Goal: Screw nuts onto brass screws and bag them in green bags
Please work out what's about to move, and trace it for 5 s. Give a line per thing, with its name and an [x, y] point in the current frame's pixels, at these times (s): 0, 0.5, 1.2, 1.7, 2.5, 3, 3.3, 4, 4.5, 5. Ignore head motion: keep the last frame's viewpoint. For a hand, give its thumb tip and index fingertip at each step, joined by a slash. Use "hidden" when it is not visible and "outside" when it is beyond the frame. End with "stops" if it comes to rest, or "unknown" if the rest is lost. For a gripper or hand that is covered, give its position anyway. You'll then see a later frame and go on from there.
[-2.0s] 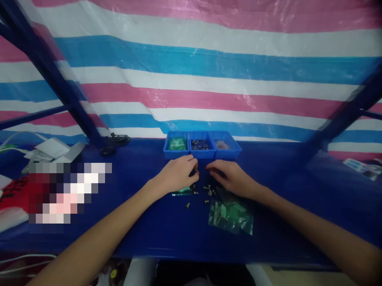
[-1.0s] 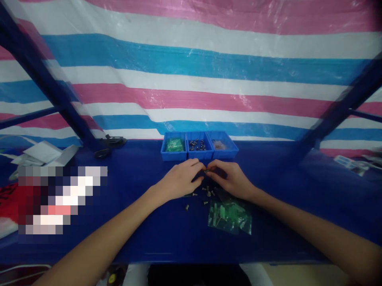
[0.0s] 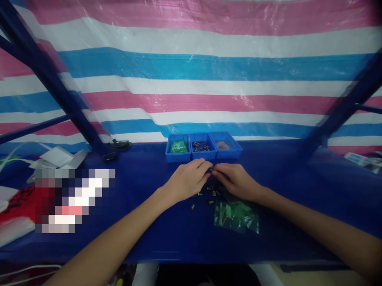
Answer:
small green plastic bag: [225, 214] [225, 214] [225, 214] [225, 214] [226, 212] [210, 167] [210, 166] [210, 156] [210, 158] [209, 160]
left hand: [210, 173]/[211, 170] [211, 173]/[208, 173] [200, 163]/[203, 162] [203, 168]/[206, 168] [235, 239]/[230, 204] [215, 174]/[209, 169] [214, 171]/[208, 170] [206, 160]/[204, 155] [203, 163]/[203, 154] [203, 164]/[204, 155]
right hand: [214, 174]/[216, 180] [215, 172]/[211, 170] [212, 139]/[209, 138] [241, 203]/[234, 186] [234, 193]/[232, 182] [218, 166]/[210, 159] [215, 164]/[210, 164] [215, 158]/[217, 162] [214, 159]/[218, 161] [215, 160]/[217, 155]

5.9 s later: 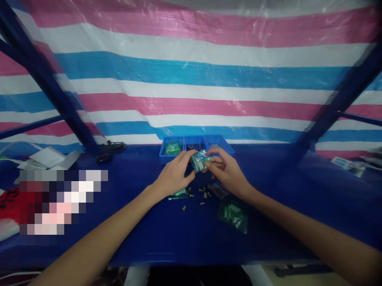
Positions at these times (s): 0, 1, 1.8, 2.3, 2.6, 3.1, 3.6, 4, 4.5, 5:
small green plastic bag: [200, 161] [200, 162] [201, 162] [199, 157] [199, 159] [185, 151] [174, 147] stops
left hand: [193, 171]/[198, 152] [195, 170]/[198, 152] [199, 169]/[195, 154] [196, 167]/[200, 154] [198, 170]/[200, 154] [185, 155]/[192, 148] [176, 150]/[174, 149] [178, 151]/[178, 151] [186, 156]/[188, 152] [191, 173]/[194, 170]
right hand: [206, 164]/[206, 157] [207, 167]/[205, 160] [206, 161]/[211, 169] [206, 162]/[203, 163] [206, 162]/[204, 158] [204, 168]/[198, 152] [201, 179]/[198, 178] [200, 194]/[200, 189] [199, 198]/[199, 190] [199, 187]/[199, 188]

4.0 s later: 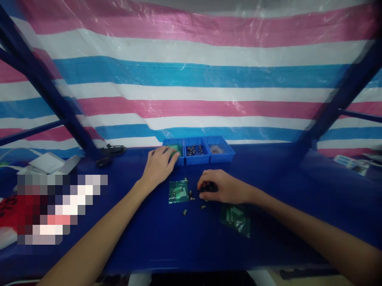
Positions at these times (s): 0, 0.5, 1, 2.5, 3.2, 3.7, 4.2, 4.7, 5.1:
left hand: [178, 154]/[178, 153] [186, 159]/[188, 154] [192, 176]/[194, 173] [202, 174]/[203, 171] [200, 173]/[204, 172] [204, 174]/[199, 181] [200, 170]/[202, 171] [197, 180]/[195, 175] [197, 195]/[193, 189]
right hand: [201, 197]/[201, 192] [200, 202]/[200, 194] [200, 190]/[200, 191] [204, 170]/[203, 175] [202, 173]/[206, 177] [206, 170]/[203, 173] [202, 172]/[203, 174] [201, 151]/[200, 149] [202, 184]/[200, 184]

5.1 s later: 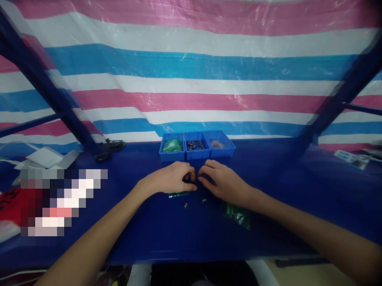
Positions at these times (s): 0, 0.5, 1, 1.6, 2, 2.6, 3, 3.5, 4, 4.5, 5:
brass screw with nut: hidden hidden [201, 167] [201, 166] [201, 164] [202, 164] [201, 164] [203, 163] [200, 159] hidden hidden
left hand: [197, 189]/[193, 184] [196, 180]/[194, 182] [202, 169]/[200, 170] [201, 168]/[205, 165] [200, 169]/[203, 165] [202, 167]/[201, 169] [199, 167]/[205, 163] [202, 168]/[201, 167] [198, 163]/[198, 162] [191, 170]/[193, 170] [190, 179]/[190, 178]
right hand: [201, 178]/[200, 178] [202, 177]/[201, 179] [204, 173]/[204, 172] [202, 169]/[204, 173] [203, 168]/[205, 172] [206, 168]/[202, 165] [204, 167]/[206, 172] [206, 163]/[206, 170] [205, 160]/[202, 161] [203, 161]/[200, 161] [200, 179]/[198, 181]

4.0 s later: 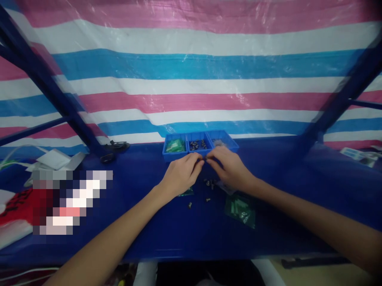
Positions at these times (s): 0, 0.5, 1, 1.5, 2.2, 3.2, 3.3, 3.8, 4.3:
left hand: [202, 163]/[202, 161] [195, 169]/[197, 169] [194, 179]/[194, 177] [197, 174]/[195, 176] [204, 167]/[204, 168] [205, 166]/[204, 166] [204, 165]/[206, 163] [203, 166]/[205, 164] [204, 167]/[204, 168]
right hand: [209, 159]/[206, 161] [207, 161]/[204, 161] [205, 178]/[202, 180] [204, 176]/[203, 179] [205, 170]/[205, 171] [206, 168]/[205, 168] [206, 168]/[205, 168] [205, 165]/[208, 166] [209, 166]/[205, 165]

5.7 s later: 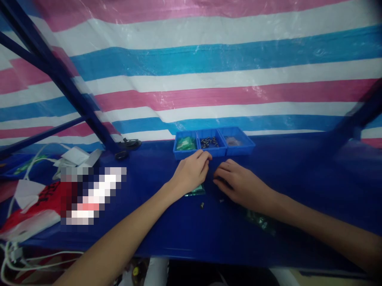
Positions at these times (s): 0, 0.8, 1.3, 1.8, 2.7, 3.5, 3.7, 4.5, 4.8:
left hand: [207, 162]/[211, 161] [200, 178]/[196, 169] [201, 176]/[200, 174] [206, 169]/[205, 171] [218, 173]/[210, 172] [216, 167]/[214, 169] [214, 168]/[217, 163] [217, 164]/[212, 172] [217, 169]/[211, 177]
right hand: [216, 180]/[216, 184] [215, 182]/[214, 183] [216, 182]/[215, 183] [216, 178]/[212, 182] [220, 166]/[217, 170] [219, 169]/[216, 170] [219, 167]/[218, 169] stops

